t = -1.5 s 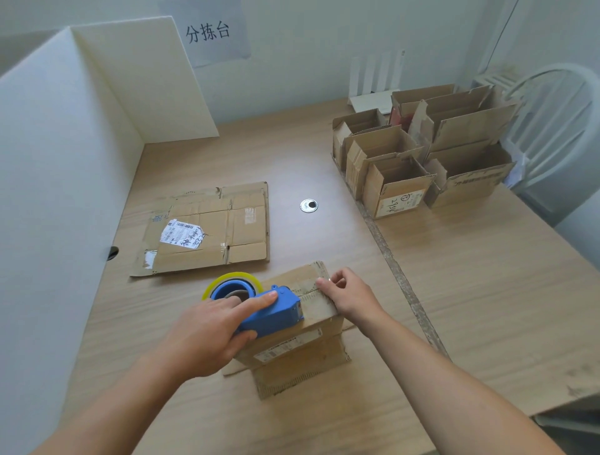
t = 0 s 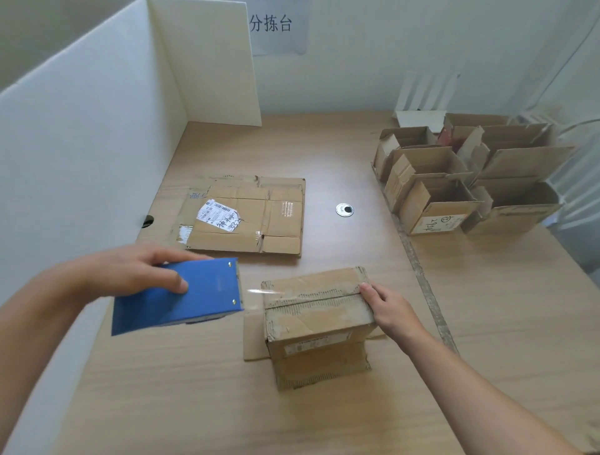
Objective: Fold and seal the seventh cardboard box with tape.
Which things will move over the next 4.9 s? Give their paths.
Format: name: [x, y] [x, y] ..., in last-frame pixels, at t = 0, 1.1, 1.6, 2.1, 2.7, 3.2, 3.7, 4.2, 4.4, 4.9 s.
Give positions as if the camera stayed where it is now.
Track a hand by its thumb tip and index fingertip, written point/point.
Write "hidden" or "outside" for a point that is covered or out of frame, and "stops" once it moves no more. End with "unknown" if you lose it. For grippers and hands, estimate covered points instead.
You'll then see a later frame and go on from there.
cardboard box with white shipping label: [316, 321] [336, 322] [337, 320] [350, 312] [348, 310] [345, 304] [335, 290] [341, 288] [343, 288] [347, 290]
blue tape dispenser with yellow roll: [180, 296] [246, 348] [248, 358] [282, 358] [283, 379] [245, 356] [257, 324] [274, 312] [273, 311] [283, 313]
left hand: [184, 293]/[217, 268] [247, 342]/[267, 323] [250, 348]/[269, 328] [283, 351]/[300, 326] [292, 363]/[292, 347] [248, 342]/[246, 310] [258, 329]/[254, 285] [272, 336]/[275, 289] [273, 334]/[281, 297] [283, 342]/[294, 302]
right hand: [363, 282]/[355, 285] [324, 308]/[329, 294] [358, 313]/[355, 285] [378, 277]/[380, 255] [330, 315]/[325, 283] [321, 352]/[326, 311] [346, 322]/[312, 304] [347, 303]/[336, 283] [343, 296]/[332, 271] [331, 299]/[329, 300]

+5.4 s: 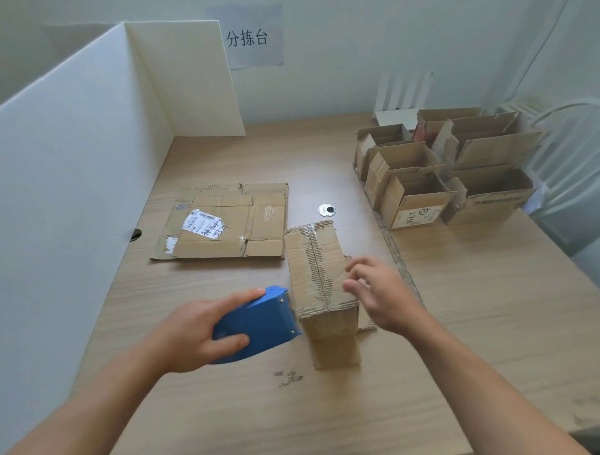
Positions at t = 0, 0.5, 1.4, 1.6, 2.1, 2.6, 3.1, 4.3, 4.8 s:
cardboard box with white shipping label: [322, 286] [322, 286] [322, 286] [322, 286] [328, 280] [331, 278] [330, 278] [328, 287] [329, 296]
blue tape dispenser with yellow roll: [255, 325] [244, 334] [263, 326] [262, 325] [271, 321] [256, 321] [261, 307] [251, 308] [228, 310]
left hand: [243, 341]/[261, 291] [246, 333]/[266, 306] [269, 324]/[286, 302] [268, 324]/[285, 302] [279, 321]/[294, 297] [257, 323]/[273, 291] [264, 300]/[276, 269] [251, 301]/[246, 266] [229, 304]/[220, 268]
right hand: [343, 283]/[347, 292] [377, 291]/[384, 297] [366, 304]/[373, 317] [355, 310]/[367, 318] [330, 308]/[316, 279] [326, 303]/[320, 279] [323, 304]/[319, 280] [322, 317]/[311, 277] [345, 314]/[322, 268]

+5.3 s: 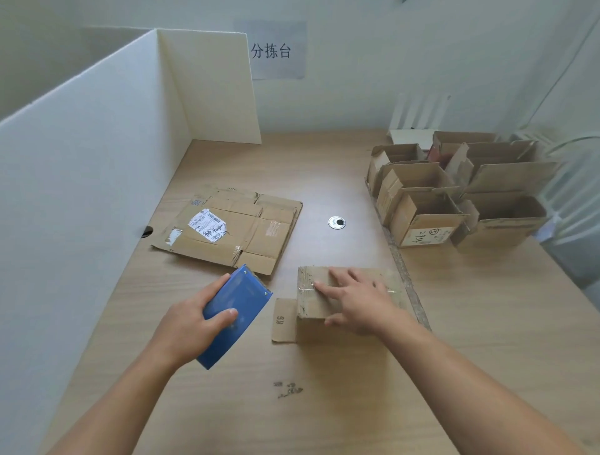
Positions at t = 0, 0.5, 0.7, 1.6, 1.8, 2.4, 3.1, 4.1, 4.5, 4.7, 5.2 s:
cardboard box with white shipping label: [345, 305] [351, 303] [350, 303] [326, 305] [327, 305] [329, 303] stops
blue tape dispenser with yellow roll: [232, 314] [246, 311] [244, 312] [259, 311] [259, 309] [270, 301] [300, 327] [271, 330] stops
left hand: [231, 311]/[232, 273] [243, 306]/[242, 270] [241, 308]/[240, 270] [253, 328]/[262, 282] [253, 325]/[263, 288] [264, 332]/[283, 299] [279, 341]/[304, 290] [277, 326]/[295, 315] [275, 327]/[290, 313] stops
right hand: [323, 319]/[315, 279] [306, 317]/[311, 285] [348, 332]/[316, 296] [322, 329]/[315, 294] [326, 315]/[322, 285] [320, 300]/[310, 299] [336, 306]/[345, 316] [355, 323]/[351, 338] [357, 329]/[352, 340] [348, 330]/[355, 339] [349, 331]/[332, 298]

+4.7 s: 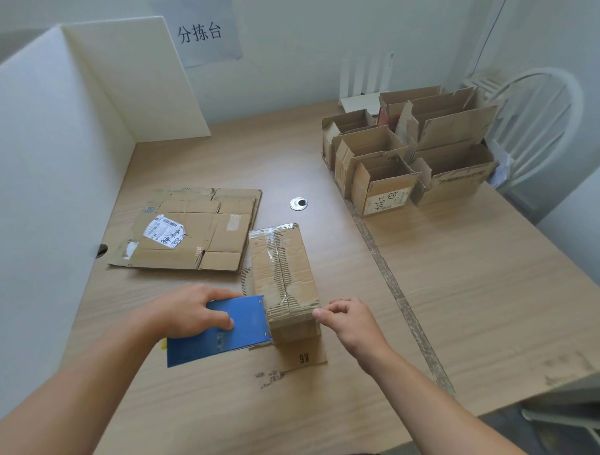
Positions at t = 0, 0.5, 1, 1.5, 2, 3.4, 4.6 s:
cardboard box with white shipping label: [285, 288] [283, 286] [281, 283] [273, 282] [276, 281] [275, 279] [315, 294]
blue tape dispenser with yellow roll: [218, 329] [218, 330] [204, 329] [172, 330] [200, 325] [190, 356] [190, 356]
left hand: [232, 324]/[250, 305] [232, 323]/[251, 301] [224, 329]/[246, 299] [209, 326]/[226, 300] [230, 307]/[239, 281] [258, 310]/[244, 297] [290, 287]/[262, 274]
right hand: [313, 310]/[321, 317] [315, 311]/[293, 282] [290, 311]/[281, 283] [288, 309]/[279, 283] [281, 306]/[278, 285] [291, 316]/[282, 292] [340, 276]/[354, 265]

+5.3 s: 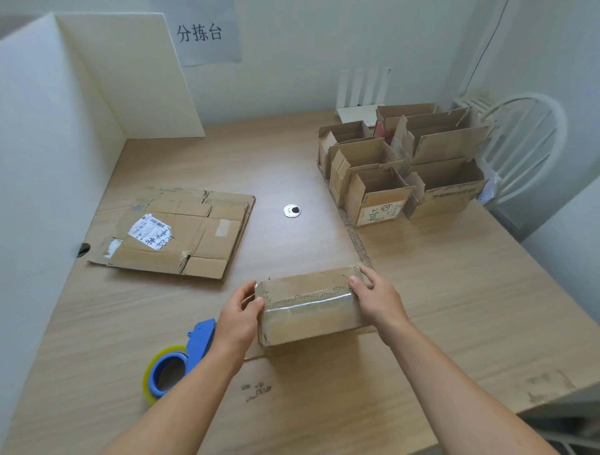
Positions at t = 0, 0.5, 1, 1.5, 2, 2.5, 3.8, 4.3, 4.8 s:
cardboard box with white shipping label: [310, 308] [296, 288] [294, 277] [297, 294] [294, 313] [290, 300] [283, 292] [283, 293] [361, 310]
left hand: [259, 299]/[259, 284] [251, 305]/[242, 285] [245, 297]/[235, 271] [252, 326]/[240, 287] [244, 300]/[234, 285] [253, 250]/[244, 257] [228, 319]/[239, 299] [224, 285]/[236, 279] [280, 301]/[282, 277]
right hand: [350, 275]/[355, 261] [349, 278]/[346, 272] [347, 281]/[345, 278] [344, 298]/[347, 267] [337, 320]/[348, 279] [335, 300]/[341, 271] [317, 307]/[327, 286] [316, 314]/[339, 275] [402, 354]/[440, 319]

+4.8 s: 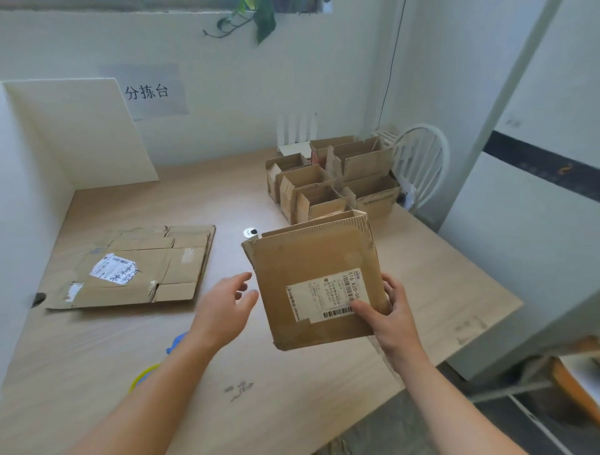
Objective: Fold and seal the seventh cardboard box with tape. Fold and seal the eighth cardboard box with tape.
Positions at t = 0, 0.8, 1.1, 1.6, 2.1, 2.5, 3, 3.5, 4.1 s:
cardboard box with white shipping label: [317, 281] [398, 224] [387, 219] [386, 222] [388, 216] [393, 214] stops
left hand: [253, 287]/[252, 271] [364, 226]/[362, 218] [373, 218]/[365, 215] [384, 216]/[369, 215] [403, 209]/[386, 210] [391, 219]/[373, 209] [341, 254]/[328, 244] [249, 279]/[238, 269] [127, 291]/[123, 289]
right hand: [349, 303]/[372, 274] [440, 223]/[453, 205] [429, 211]/[434, 196] [425, 217]/[429, 201] [423, 215]/[425, 206] [436, 214]/[436, 218] [387, 242]/[384, 240] [291, 253]/[291, 247] [195, 270]/[202, 266]

